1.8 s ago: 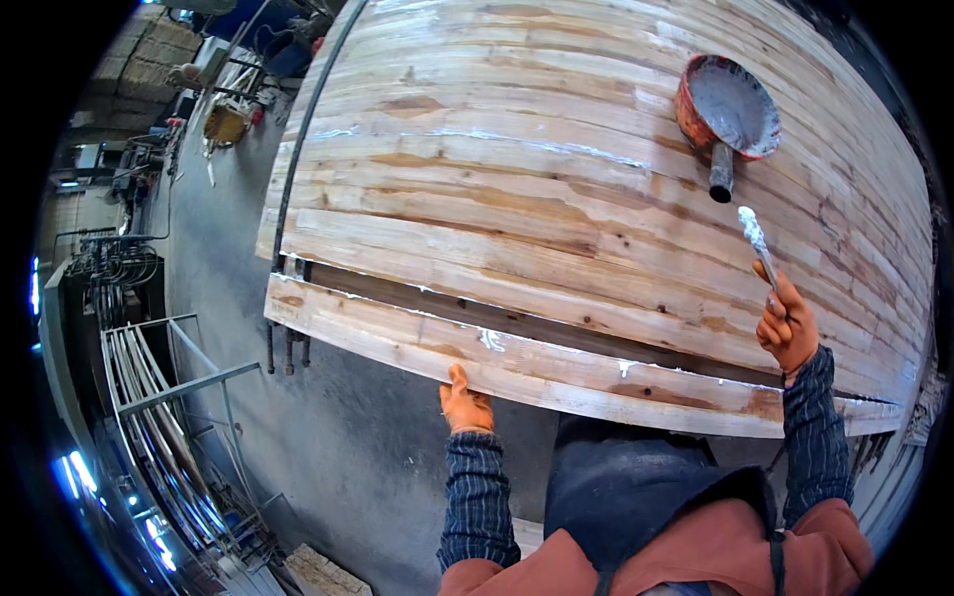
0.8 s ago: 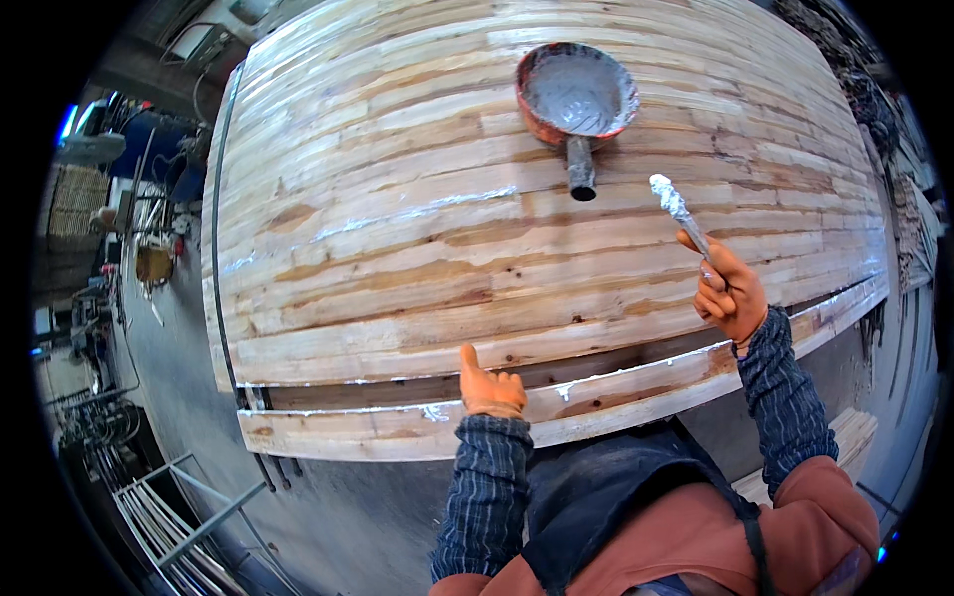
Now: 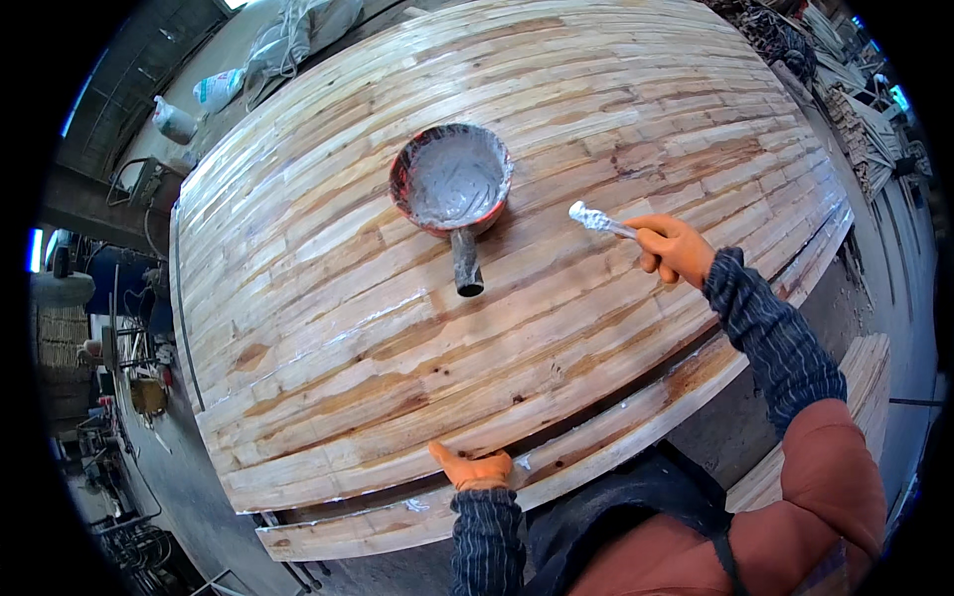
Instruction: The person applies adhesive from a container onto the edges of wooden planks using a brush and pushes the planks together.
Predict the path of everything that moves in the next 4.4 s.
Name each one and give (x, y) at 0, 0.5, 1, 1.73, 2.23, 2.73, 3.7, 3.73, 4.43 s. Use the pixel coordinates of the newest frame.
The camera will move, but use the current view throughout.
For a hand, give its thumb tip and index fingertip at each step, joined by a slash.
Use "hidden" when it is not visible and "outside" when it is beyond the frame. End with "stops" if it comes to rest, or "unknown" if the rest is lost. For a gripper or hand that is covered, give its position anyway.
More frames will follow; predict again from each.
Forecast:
glue brush: (607, 225) (581, 221) (583, 212) (744, 276) (754, 280) (768, 269) (750, 283) (748, 283) (754, 289)
wide laminated wooden plank: (522, 361) (532, 352) (559, 331) (606, 313) (595, 323) (607, 321) (615, 305) (615, 305) (588, 323)
left hand: (428, 439)/(456, 428) (428, 446)/(447, 437) (441, 442)/(452, 446) (507, 393)/(524, 388) (506, 407)/(520, 398) (514, 416)/(522, 410) (499, 360)/(491, 346) (495, 337)/(486, 323) (524, 268)/(501, 283)
right hand: (639, 233)/(623, 233) (609, 205)/(598, 205) (608, 212)/(601, 209) (760, 297)/(745, 296) (768, 304)/(752, 297) (773, 294)/(763, 283) (746, 310)/(739, 297) (744, 310)/(736, 296) (744, 320)/(746, 302)

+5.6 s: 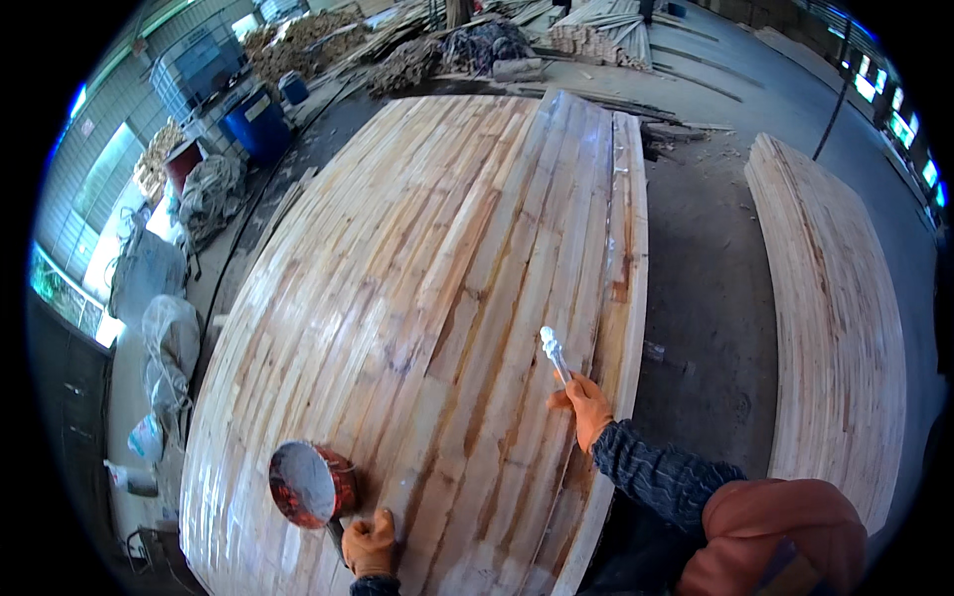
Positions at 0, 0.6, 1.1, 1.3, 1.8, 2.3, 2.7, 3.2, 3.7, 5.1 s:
glue brush: (558, 358) (510, 376) (476, 538) (486, 537) (545, 407) (557, 461) (531, 488) (481, 585) outside (491, 557)
wide laminated wooden plank: (499, 410) (464, 528) outside outside outside outside outside outside outside outside
left hand: (385, 510)/(376, 529) (431, 583)/(405, 580) outside outside outside outside outside outside outside outside
right hand: (574, 378)/(562, 374) (557, 377)/(537, 362) (537, 531)/(498, 525) (532, 522)/(517, 519) (595, 412)/(576, 392) (603, 459)/(585, 450) (580, 498)/(561, 473) (542, 588)/(509, 580) outside (543, 573)/(562, 560)

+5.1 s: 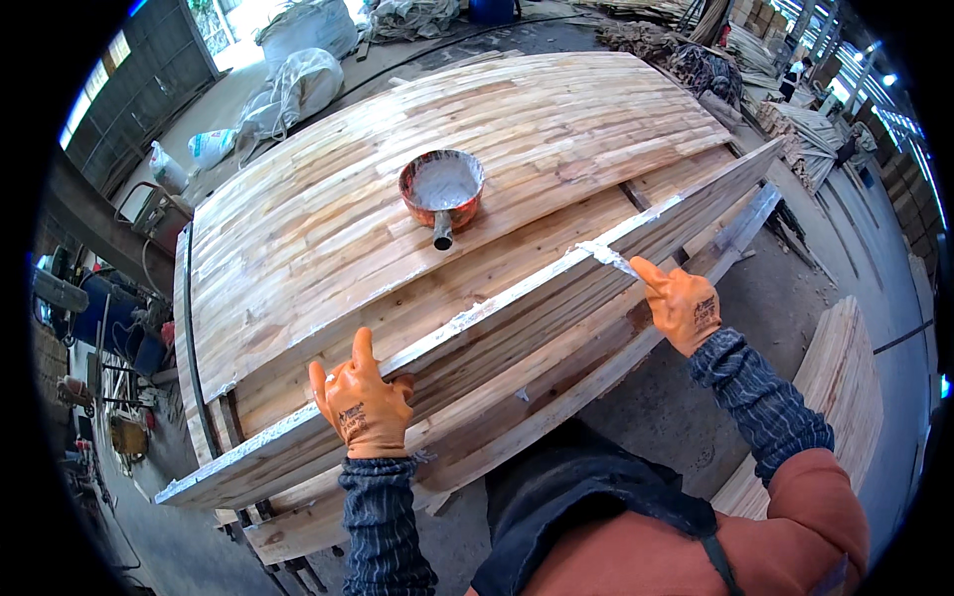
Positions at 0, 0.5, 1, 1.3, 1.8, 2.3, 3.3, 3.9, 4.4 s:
glue brush: (611, 259) (472, 348) (439, 356) (413, 373) (470, 278) (447, 179) (391, 253) (438, 287) (442, 355)
red glue pot with handle: (441, 189) (441, 189) (441, 189) (441, 189) (441, 189) (441, 189) (388, 240) stops
wide laminated wooden plank: (507, 328) (475, 344) (465, 357) (458, 358) (453, 353) (479, 367) (446, 385) (417, 391) (412, 391)
left hand: (399, 386)/(365, 337) (395, 389)/(363, 340) (393, 396)/(357, 340) (335, 422)/(309, 367) (338, 425)/(306, 368) (340, 450)/(302, 391) (343, 455)/(308, 396) (338, 425)/(311, 373) (338, 420)/(312, 371)
right hand: (637, 292)/(648, 298) (541, 363)/(542, 357) (502, 384)/(474, 349) (472, 401)/(440, 368) (524, 275)/(499, 254) (460, 190)/(463, 191) (391, 248)/(397, 247) (477, 258)/(465, 277) (505, 362)/(469, 339)

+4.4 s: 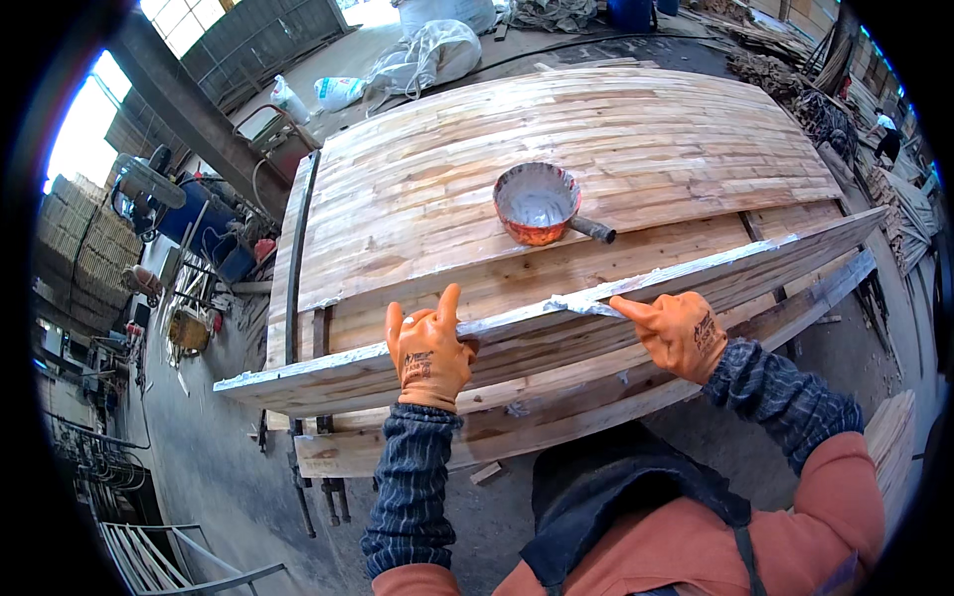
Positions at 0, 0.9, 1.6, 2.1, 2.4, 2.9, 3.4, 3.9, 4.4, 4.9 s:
glue brush: (590, 307) (612, 311) (669, 295) (660, 296) (670, 298) (656, 290) (646, 281) (681, 283) (745, 274) (803, 201)
wide laminated wooden plank: (544, 337) (553, 337) (598, 326) (587, 323) (588, 323) (586, 324) (587, 320) (612, 317) (626, 312) (678, 288)
left hand: (461, 347)/(454, 293) (436, 354)/(426, 299) (442, 359)/(439, 297) (529, 328)/(533, 267) (530, 328)/(530, 268) (528, 326)/(526, 270) (522, 327)/(522, 267) (525, 331)/(523, 272) (525, 331)/(524, 270) (542, 329)/(523, 275)
right hand: (642, 328)/(618, 298) (656, 335)/(639, 301) (702, 327)/(694, 300) (693, 338)/(687, 304) (702, 336)/(698, 306) (690, 313)/(683, 289) (702, 307)/(681, 276) (724, 318)/(709, 286) (768, 309)/(763, 281) (817, 233)/(816, 222)

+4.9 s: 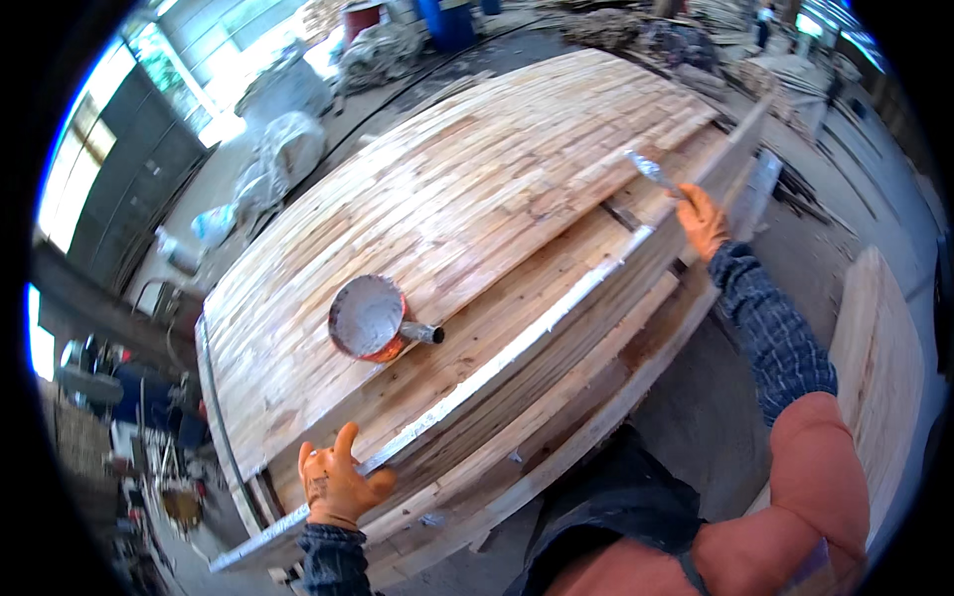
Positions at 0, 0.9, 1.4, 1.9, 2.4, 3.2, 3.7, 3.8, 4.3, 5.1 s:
glue brush: (654, 174) (657, 177) (662, 170) (669, 157) (667, 151) (657, 145) (660, 152) (658, 148) (617, 132) (634, 131)
red glue pot with handle: (368, 317) (396, 292) (576, 145) (621, 144) (611, 114) (607, 134) (602, 143) stops
wide laminated wooden plank: (522, 365) (709, 193) stops
left hand: (389, 474)/(356, 428) (405, 328)/(398, 331) (602, 235)/(606, 225) (671, 178)/(660, 192) (687, 179)/(650, 173) (672, 190)/(649, 190) (660, 196)/(641, 202) (661, 200)/(641, 206) stops
right hand: (685, 203)/(681, 188) (674, 191)/(667, 180) (687, 180)/(677, 167) (691, 174)/(685, 153) (690, 169)/(681, 153) (682, 164)/(671, 149) (687, 166)/(672, 151) (686, 165)/(668, 151) (632, 147)/(621, 139) (649, 156)/(639, 153)

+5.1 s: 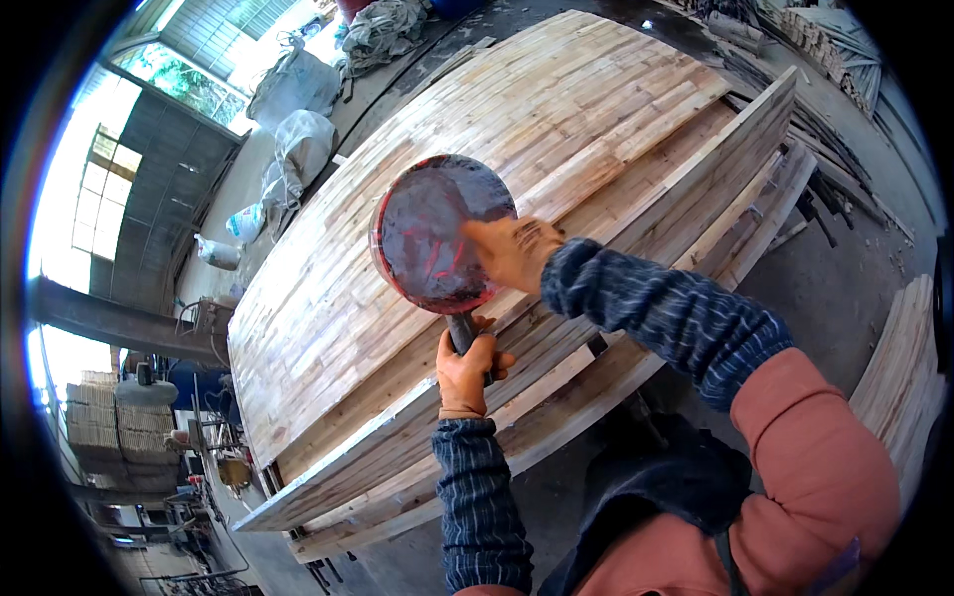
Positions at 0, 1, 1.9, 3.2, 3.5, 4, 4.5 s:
glue brush: (459, 223) (427, 320) (602, 241) (577, 284) (547, 311) (653, 217) (709, 167)
red glue pot with handle: (443, 234) (427, 256) (430, 243) stops
right hand: (475, 263)/(471, 253) (453, 330)/(446, 327) (647, 270)/(621, 261) (635, 315)/(604, 285) (590, 347)/(574, 320) (679, 248)/(670, 225) (729, 188)/(723, 172)

